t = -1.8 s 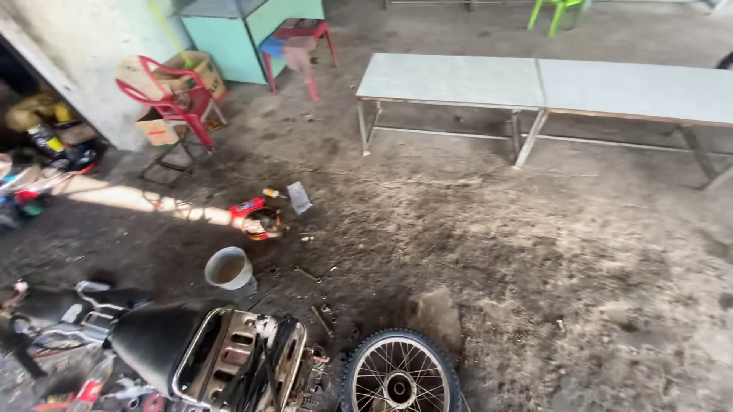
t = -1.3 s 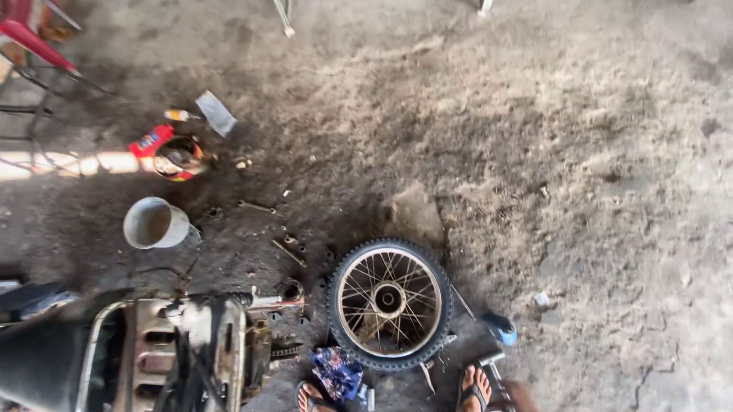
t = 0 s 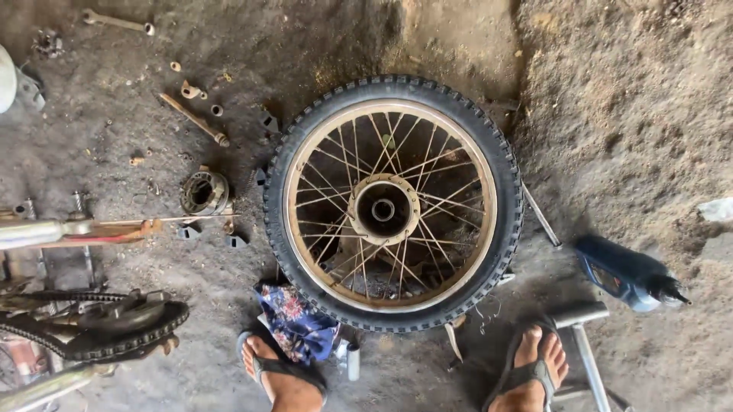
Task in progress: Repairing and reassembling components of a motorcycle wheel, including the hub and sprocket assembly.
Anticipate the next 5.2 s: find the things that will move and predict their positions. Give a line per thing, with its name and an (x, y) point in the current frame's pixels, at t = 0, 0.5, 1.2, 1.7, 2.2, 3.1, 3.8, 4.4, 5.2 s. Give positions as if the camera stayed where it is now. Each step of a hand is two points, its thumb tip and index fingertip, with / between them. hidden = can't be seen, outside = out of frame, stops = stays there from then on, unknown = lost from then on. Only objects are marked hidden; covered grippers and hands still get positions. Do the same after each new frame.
spoked motorcycle wheel: (389, 207) (389, 207) (381, 181) (382, 182) (382, 188) (344, 135) (334, 112) (339, 122) (353, 140)
long steel rod: (541, 213) (541, 213) (541, 213) (541, 213) (541, 213) (557, 192) (394, 196) (389, 221) (401, 219)
left hand: (283, 371)/(285, 357) (396, 387)/(398, 377) (421, 262)/(414, 263) (424, 268)/(418, 268) (428, 276)/(428, 275) (327, 128)/(347, 113) (298, 84)/(306, 53) (318, 124)/(327, 83) (343, 145)/(355, 111)
right hand: (534, 330)/(554, 332) (537, 324)/(557, 317) (531, 303)/(548, 301) (529, 309)/(547, 304) (512, 307)/(518, 301) (533, 189)/(536, 183) (408, 193)/(409, 183) (404, 196)/(402, 184) (383, 189)/(384, 192)

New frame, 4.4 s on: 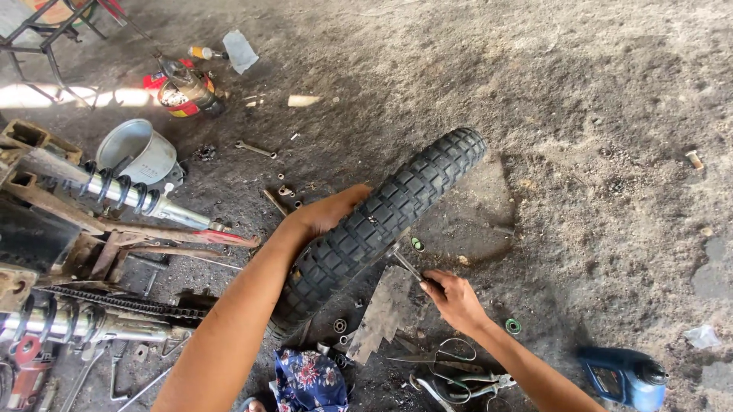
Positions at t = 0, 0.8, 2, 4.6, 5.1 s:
spoked motorcycle wheel: (378, 229) (388, 244) (413, 269) hidden hidden
left hand: (373, 223)/(382, 201) (386, 239)/(396, 219) (436, 270)/(439, 267) unknown
right hand: (422, 285)/(422, 277) (407, 279)/(407, 283) (406, 302)/(409, 293) (516, 243)/(496, 235) (506, 242)/(509, 230)

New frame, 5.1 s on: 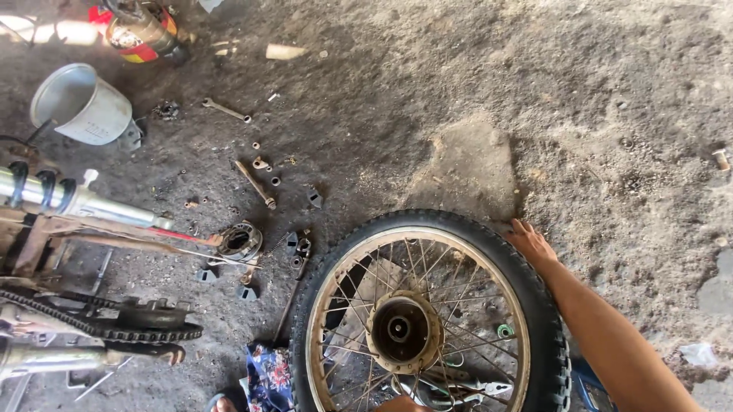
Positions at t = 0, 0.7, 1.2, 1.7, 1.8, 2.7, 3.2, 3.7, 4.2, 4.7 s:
small silver washer: hidden hidden hidden hidden (364, 328) (386, 307) (395, 313) (405, 315) (391, 306) (411, 328)
small dark metal bushing: hidden (549, 223) (501, 341) (427, 340) (415, 326) (414, 312) (415, 312) (419, 311) stops
right hand: (506, 237)/(509, 223) (564, 232)/(554, 213) (501, 367)/(475, 332) (425, 362)/(420, 334) (415, 334)/(409, 309) (415, 328)/(413, 311) (417, 328)/(418, 312) (414, 330)/(416, 304) (428, 328)/(418, 309) (426, 318)/(423, 309)

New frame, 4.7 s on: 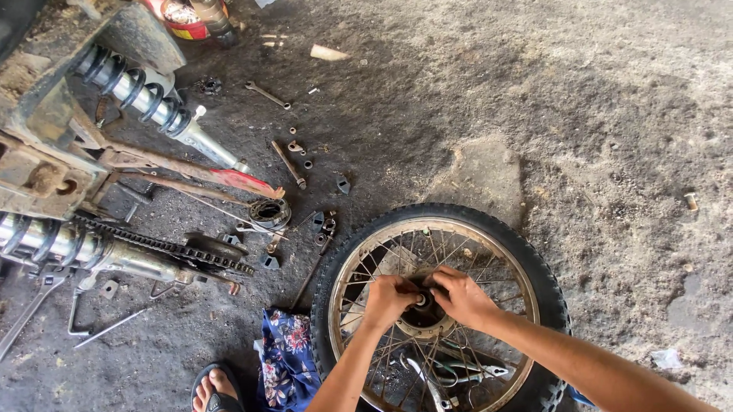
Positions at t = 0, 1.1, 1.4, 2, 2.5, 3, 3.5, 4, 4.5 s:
green sealed bearing: (503, 322) (503, 322) (503, 322) hidden hidden (488, 261) (455, 284) (457, 290) (449, 293)
small dark metal bushing: (432, 283) (473, 264) (599, 272) hidden hidden hidden hidden hidden hidden
left hand: (419, 297)/(414, 292) (422, 299)/(421, 294) (404, 279)/(404, 273) (344, 229)/(353, 233) (341, 234)/(349, 239) (452, 284)/(447, 256) (450, 303)/(451, 275) (453, 311)/(455, 285) (450, 308)/(448, 287)
right hand: (434, 293)/(432, 285) (469, 273)/(469, 268) (587, 272)/(586, 264) (533, 307)/(521, 309) (564, 287)/(553, 291) (507, 257)/(487, 270) (457, 297)/(456, 280) (448, 300)/(462, 285) (461, 290)/(458, 294)

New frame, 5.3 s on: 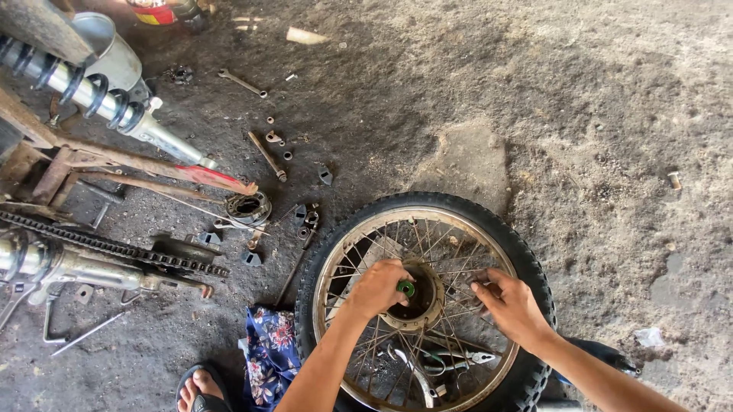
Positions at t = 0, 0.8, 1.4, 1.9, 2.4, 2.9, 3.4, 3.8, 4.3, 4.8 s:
green sealed bearing: (405, 288) (408, 286) (402, 288) (401, 288) (404, 290) (407, 292) (403, 294) (407, 294) (419, 303) (421, 305)
steel hammer: (550, 410) (550, 410) (550, 410) (515, 378) (472, 340) (418, 291) (408, 295) (411, 295) (442, 286) (475, 296)
left hand: (406, 303)/(411, 280) (398, 295)/(403, 287) (399, 302)/(396, 285) (399, 300)/(395, 282) (401, 300)/(395, 290) (404, 302)/(397, 295) (402, 304)/(396, 299) (405, 305)/(397, 298) (412, 317)/(403, 297) (421, 317)/(421, 299)
right hand: (474, 288)/(474, 286) (546, 327)/(564, 312) (548, 361)/(544, 356) unknown

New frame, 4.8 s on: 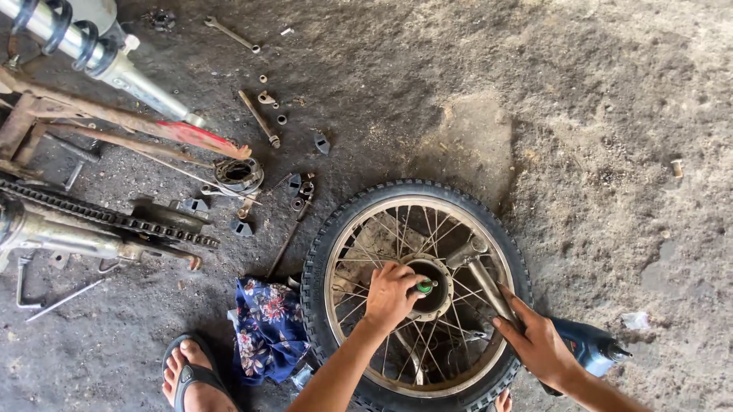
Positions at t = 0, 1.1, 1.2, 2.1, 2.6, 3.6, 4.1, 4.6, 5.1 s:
steel hammer: (488, 286) (532, 316) (534, 319) (552, 323) (553, 336) (556, 328) (558, 327) (557, 332) (561, 335)
chrome socket: hidden (314, 383) (319, 379) (414, 369) (439, 373) (419, 280) (417, 283) (444, 279) (435, 284)
left hand: (422, 297)/(423, 280) (323, 401)/(306, 377) (324, 393)/(311, 371) (420, 380)/(404, 374) (449, 386)/(428, 380) (421, 286)/(434, 279) (422, 287)/(435, 283) (451, 292)/(452, 270) (441, 300)/(440, 277)
right hand: (497, 322)/(506, 289) (514, 338)/(518, 335) (512, 339)/(515, 330) (518, 342)/(527, 318) (520, 344)/(529, 319) (530, 362)/(539, 340) (532, 362)/(539, 336) (531, 372)/(542, 341) (533, 375)/(542, 340)

